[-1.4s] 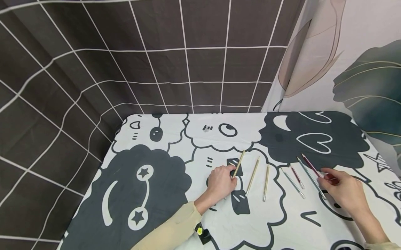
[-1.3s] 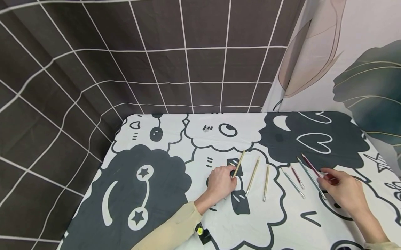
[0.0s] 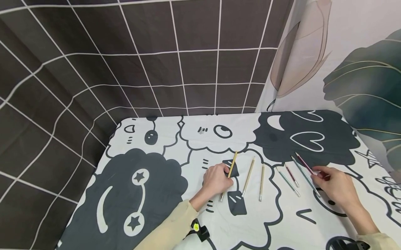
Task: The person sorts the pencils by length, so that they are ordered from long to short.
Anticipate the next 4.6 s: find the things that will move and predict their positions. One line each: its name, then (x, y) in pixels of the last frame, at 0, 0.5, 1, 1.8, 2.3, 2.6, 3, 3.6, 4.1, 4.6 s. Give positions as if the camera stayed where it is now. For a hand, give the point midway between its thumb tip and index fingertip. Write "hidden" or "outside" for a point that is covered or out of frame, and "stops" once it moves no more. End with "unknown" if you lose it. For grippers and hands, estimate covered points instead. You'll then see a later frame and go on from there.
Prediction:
long yellow pencil: (229, 175) (229, 175) (227, 174) (222, 172) (215, 174) (210, 174) (205, 174) (201, 174) (196, 174) (191, 175)
long red pencil: (313, 174) (314, 174) (314, 173) (307, 174) (298, 177) (289, 176) (278, 176) (263, 177) (243, 179) (230, 178)
left hand: (231, 178) (231, 179) (229, 178) (224, 176) (217, 176) (212, 177) (207, 176) (202, 176) (197, 177) (192, 178)
right hand: (318, 175) (319, 176) (321, 176) (314, 173) (302, 173) (292, 172) (281, 172) (265, 171) (246, 174) (232, 173)

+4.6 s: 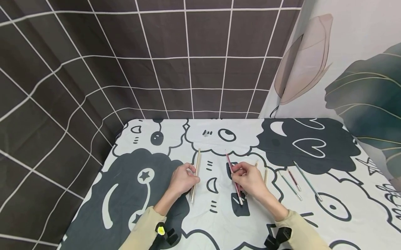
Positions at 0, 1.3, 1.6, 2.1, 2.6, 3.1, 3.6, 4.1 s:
long yellow pencil: (196, 175) (188, 175) stops
long red pencil: (234, 178) (218, 180) (214, 180) (209, 179) (204, 180) (202, 180) (201, 180) (199, 180)
left hand: (197, 178) (190, 177) stops
right hand: (236, 175) (220, 176) (217, 176) (212, 176) (207, 176) (205, 177) (203, 177) (202, 177)

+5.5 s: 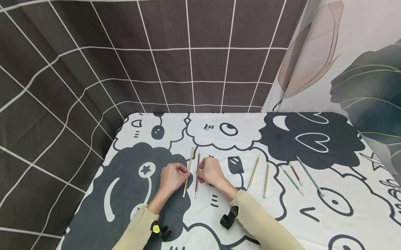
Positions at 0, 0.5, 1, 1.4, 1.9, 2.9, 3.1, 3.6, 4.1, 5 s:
left hand: (190, 173) (190, 173) (190, 173) (190, 173) (190, 174) (200, 171) (207, 172) (221, 174) (228, 173) (237, 172)
right hand: (202, 171) (201, 172) (199, 172) (199, 172) (199, 173) (217, 173) (224, 173) (238, 173) (256, 172) (283, 170)

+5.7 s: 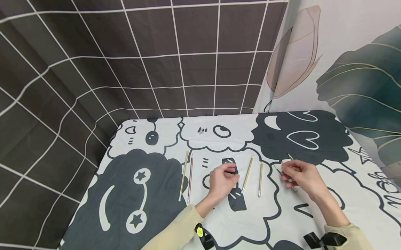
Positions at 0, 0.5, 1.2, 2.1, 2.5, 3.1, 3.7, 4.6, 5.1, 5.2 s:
long green pencil: (290, 157) (290, 157) (290, 157) (290, 157) (290, 157) (290, 157) (301, 168) stops
left hand: (240, 171) (243, 171) (248, 172) stops
right hand: (286, 167) (294, 165) (302, 165) (305, 165) (311, 164) (310, 167) (309, 167) (308, 168) stops

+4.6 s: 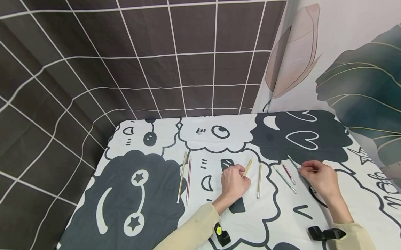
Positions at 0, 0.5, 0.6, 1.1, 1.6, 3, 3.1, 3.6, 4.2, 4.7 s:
medium yellow pencil: (244, 174) (244, 174) (244, 174) (243, 173) (242, 172) (232, 172) (231, 171) (225, 170) (219, 172) (213, 172)
long green pencil: (301, 172) (301, 172) (301, 172) (301, 172) (300, 171) (289, 172) (287, 172) (280, 172) (272, 173) (264, 177)
left hand: (247, 176) (248, 175) (248, 174) (247, 173) (246, 174) (237, 172) (236, 171) (229, 170) (223, 171) (217, 172)
right hand: (307, 169) (306, 171) (306, 171) (307, 172) (307, 172) (295, 170) (293, 170) (285, 169) (277, 169) (268, 169)

